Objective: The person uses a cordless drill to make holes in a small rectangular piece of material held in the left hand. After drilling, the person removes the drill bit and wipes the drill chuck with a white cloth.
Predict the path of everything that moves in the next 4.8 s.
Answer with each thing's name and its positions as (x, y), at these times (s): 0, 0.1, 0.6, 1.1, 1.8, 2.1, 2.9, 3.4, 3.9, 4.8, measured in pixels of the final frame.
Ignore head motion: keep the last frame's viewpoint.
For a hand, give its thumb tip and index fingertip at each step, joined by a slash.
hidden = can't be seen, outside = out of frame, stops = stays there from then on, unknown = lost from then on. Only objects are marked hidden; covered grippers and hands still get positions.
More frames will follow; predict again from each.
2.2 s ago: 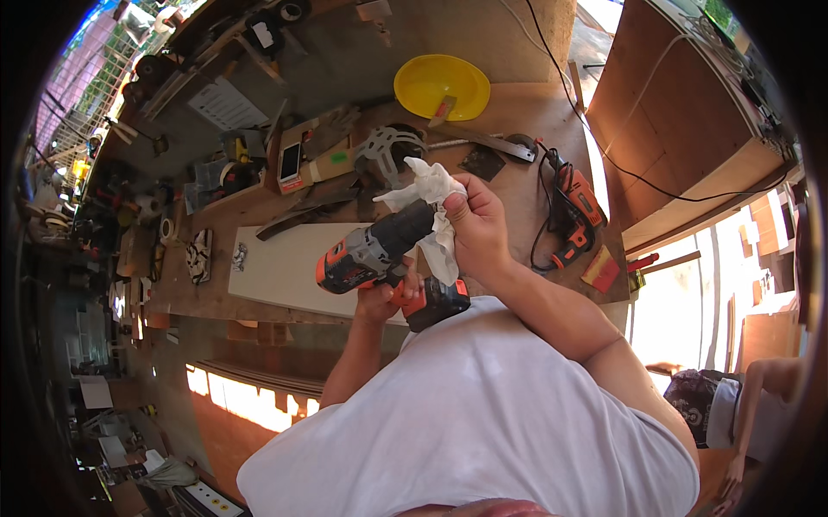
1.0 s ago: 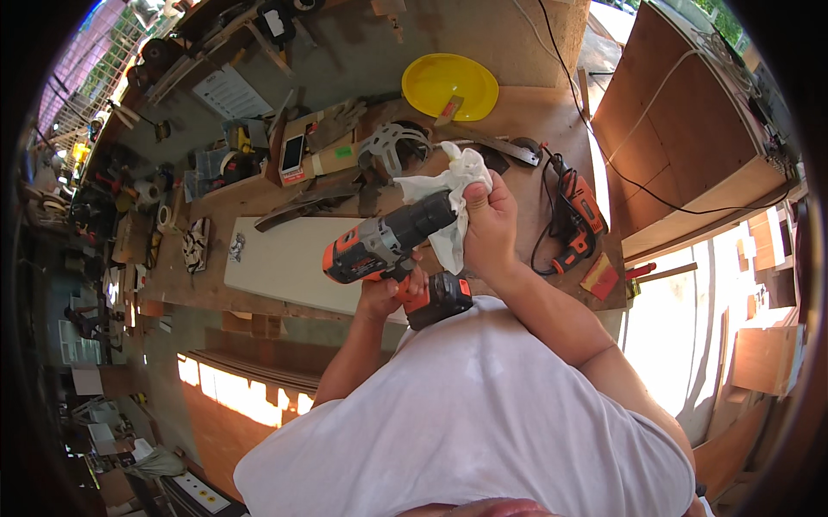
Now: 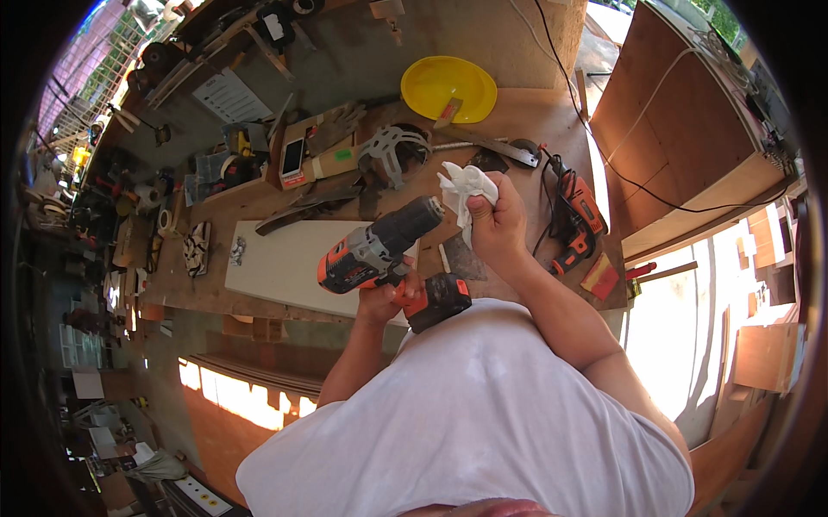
orange and black cordless drill: (379, 256) (372, 258) (379, 257) (385, 256) (377, 256) (380, 258) (376, 254) (396, 256) (396, 257) (374, 278)
white cloth: (466, 191) (477, 199) (451, 204) (462, 207) (488, 215) (465, 210) (496, 242) (463, 233) (482, 224) (483, 286)
left hand: (390, 293)/(410, 259) (387, 293)/(406, 259) (393, 298)/(412, 260) (401, 295)/(415, 259) (391, 295)/(407, 260) (396, 297)/(415, 258) (393, 294)/(409, 258) (409, 292)/(420, 255) (409, 294)/(421, 263) (388, 319)/(408, 283)
right hand: (467, 191)/(472, 186) (482, 189)/(487, 192) (452, 228)/(450, 195) (466, 227)/(470, 211) (489, 207)/(495, 179) (467, 225)/(462, 194) (492, 220)/(499, 211) (465, 213)/(472, 203) (493, 194)/(487, 188) (493, 257)/(495, 257)

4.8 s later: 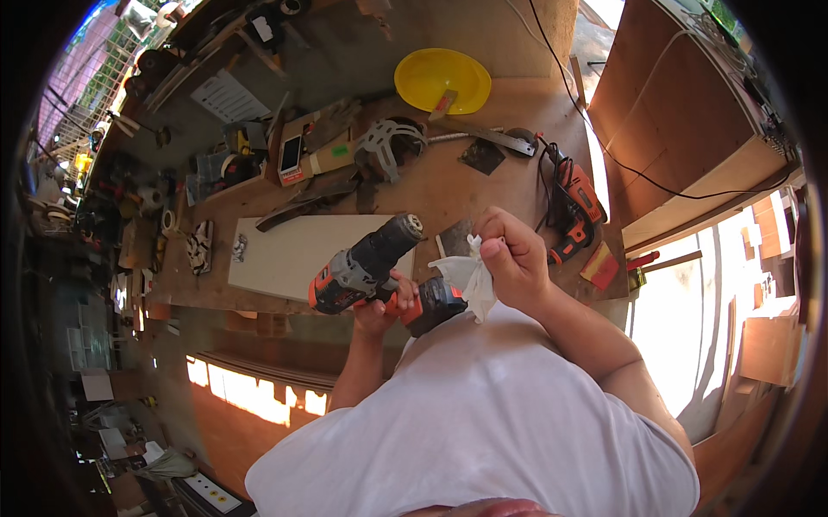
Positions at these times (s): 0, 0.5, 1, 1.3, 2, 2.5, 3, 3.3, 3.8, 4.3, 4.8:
orange and black cordless drill: (366, 270) (379, 277) (382, 278) (369, 271) (351, 254) (354, 254) (357, 254) (361, 255) (365, 250) (368, 244) (369, 243)
white cloth: (470, 275) (436, 261) (441, 278) (483, 257) (455, 234) (414, 233) (427, 238) (442, 231) (450, 236) (420, 192) (488, 237)
left hand: (380, 310)/(400, 275) (400, 313)/(405, 275) (403, 307)/(399, 269) (379, 300)/(395, 267) (352, 291)/(386, 260) (357, 294)/(394, 264) (358, 300)/(396, 266) (360, 300)/(400, 264) (366, 294)/(402, 263) stops
right hand: (478, 246)/(482, 246) (442, 238)/(446, 225) (447, 241)/(450, 234) (506, 212)/(501, 206) (460, 203)/(451, 150) (405, 213)/(388, 193) (412, 198)/(403, 186) (430, 199)/(426, 187) (439, 207)/(430, 197) (453, 203)/(444, 187) (454, 194)/(465, 178)

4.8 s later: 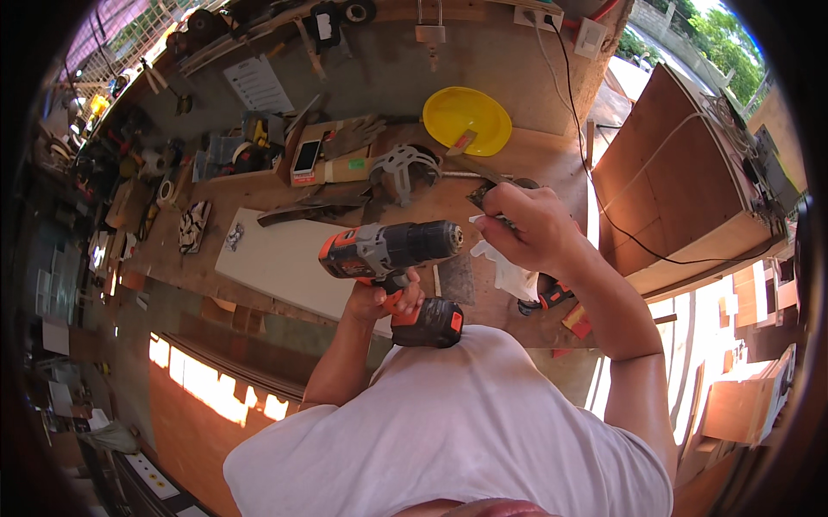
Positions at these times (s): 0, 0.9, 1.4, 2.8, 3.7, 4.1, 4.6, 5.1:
orange and black cordless drill: (386, 256) (399, 260) (397, 256) (363, 274) (364, 267) (370, 265) (371, 265) (365, 261)
white cloth: (506, 268) (515, 263) (467, 218) (469, 294) (487, 278) (493, 292) (497, 298) (501, 303)
left hand: (378, 300)/(415, 277) (399, 302)/(427, 276) (398, 302)/(420, 270) (356, 318)/(395, 289) (363, 312)/(399, 282) (369, 309)/(403, 281) (374, 310)/(405, 280) (363, 304)/(398, 278)
right hand: (483, 225)/(496, 213) (496, 220)/(495, 219) (488, 225)/(490, 221) (441, 238)/(440, 232) (472, 230)/(491, 231) (460, 239)/(458, 229) (465, 243)/(464, 232) (475, 262)/(494, 255)

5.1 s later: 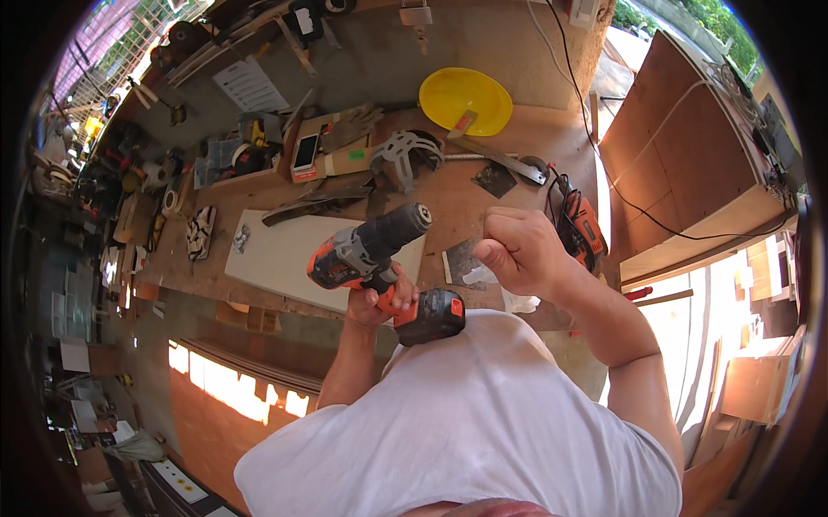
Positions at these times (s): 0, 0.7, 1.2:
white cloth: (508, 292) (474, 275) (481, 288)
right hand: (478, 250)/(498, 243) (447, 233)/(464, 221) (439, 228)/(454, 219)

